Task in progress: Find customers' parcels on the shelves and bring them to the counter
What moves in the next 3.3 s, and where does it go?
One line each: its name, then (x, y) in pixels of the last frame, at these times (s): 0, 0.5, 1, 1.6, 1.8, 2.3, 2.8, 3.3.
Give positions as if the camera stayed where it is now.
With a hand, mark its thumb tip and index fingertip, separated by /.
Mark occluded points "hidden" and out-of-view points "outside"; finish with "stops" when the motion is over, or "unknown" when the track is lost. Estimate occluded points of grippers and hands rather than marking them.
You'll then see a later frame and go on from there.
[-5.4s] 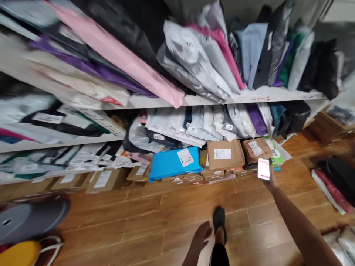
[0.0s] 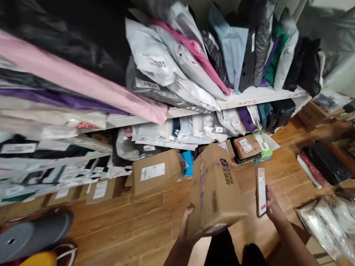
smartphone: (261, 191) outside hidden hidden hidden hidden hidden hidden
cardboard box with purple-printed tape: (215, 191) outside hidden hidden hidden hidden hidden hidden
left hand: (196, 207)/(202, 205) outside unknown
right hand: (264, 202)/(260, 187) outside unknown

